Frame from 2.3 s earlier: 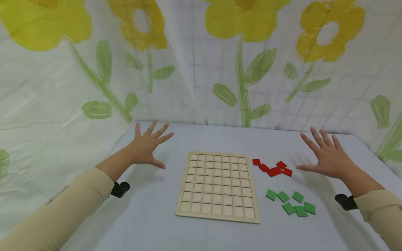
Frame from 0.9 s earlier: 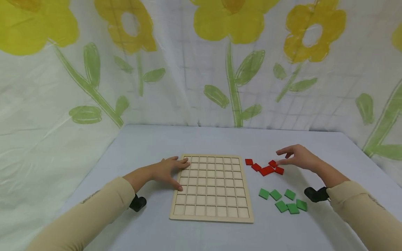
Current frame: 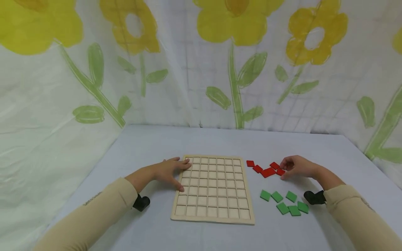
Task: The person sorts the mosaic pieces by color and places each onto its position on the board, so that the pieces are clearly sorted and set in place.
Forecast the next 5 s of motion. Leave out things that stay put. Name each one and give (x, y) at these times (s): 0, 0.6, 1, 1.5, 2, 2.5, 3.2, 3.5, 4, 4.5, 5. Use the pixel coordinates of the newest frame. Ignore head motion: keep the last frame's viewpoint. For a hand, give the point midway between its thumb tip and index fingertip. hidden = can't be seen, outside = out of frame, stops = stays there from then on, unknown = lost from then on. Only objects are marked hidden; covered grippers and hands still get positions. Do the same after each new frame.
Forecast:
red square mosaic tile: (280, 172) (281, 172) (282, 171) (279, 168) (261, 161) (239, 160) (211, 160) (201, 162) (188, 167) stops
right hand: (277, 173) (277, 173) (278, 173) (275, 168) (258, 164) (236, 162) (207, 163) (196, 163) (185, 169) (183, 172) (183, 172)

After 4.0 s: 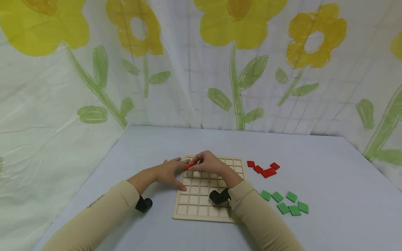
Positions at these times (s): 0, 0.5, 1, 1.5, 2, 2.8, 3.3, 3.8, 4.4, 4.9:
right hand: (186, 169) (185, 172) (184, 172) (185, 173) (184, 173) (185, 172) (206, 164) (230, 160) (258, 154) (270, 157)

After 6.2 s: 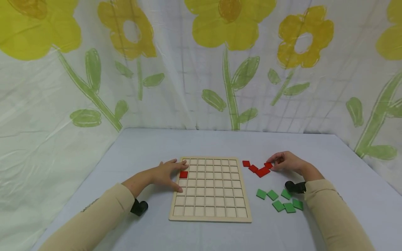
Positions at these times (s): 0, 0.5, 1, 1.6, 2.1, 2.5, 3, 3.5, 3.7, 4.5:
red square mosaic tile: (268, 165) (268, 165) (270, 161) (259, 157) (241, 155) (233, 157) (222, 157) (208, 159) (203, 161) (192, 165)
right hand: (267, 166) (266, 165) (268, 163) (257, 159) (238, 157) (230, 159) (219, 159) (205, 161) (200, 163) (189, 167)

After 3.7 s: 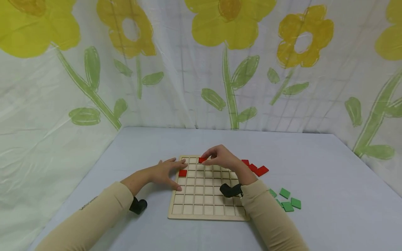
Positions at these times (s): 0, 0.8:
red square mosaic tile: (202, 160) (191, 163)
right hand: (199, 162) (188, 166)

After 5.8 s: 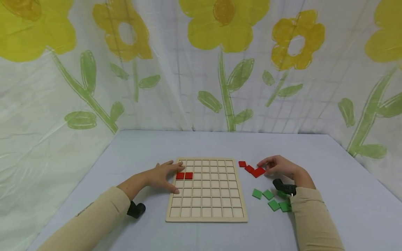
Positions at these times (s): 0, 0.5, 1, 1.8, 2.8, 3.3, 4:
red square mosaic tile: (260, 170) (259, 172) (260, 171) (259, 165) (239, 160) (223, 164) (207, 168)
right hand: (259, 170) (259, 172) (259, 172) (257, 167) (237, 162) (221, 165) (205, 169)

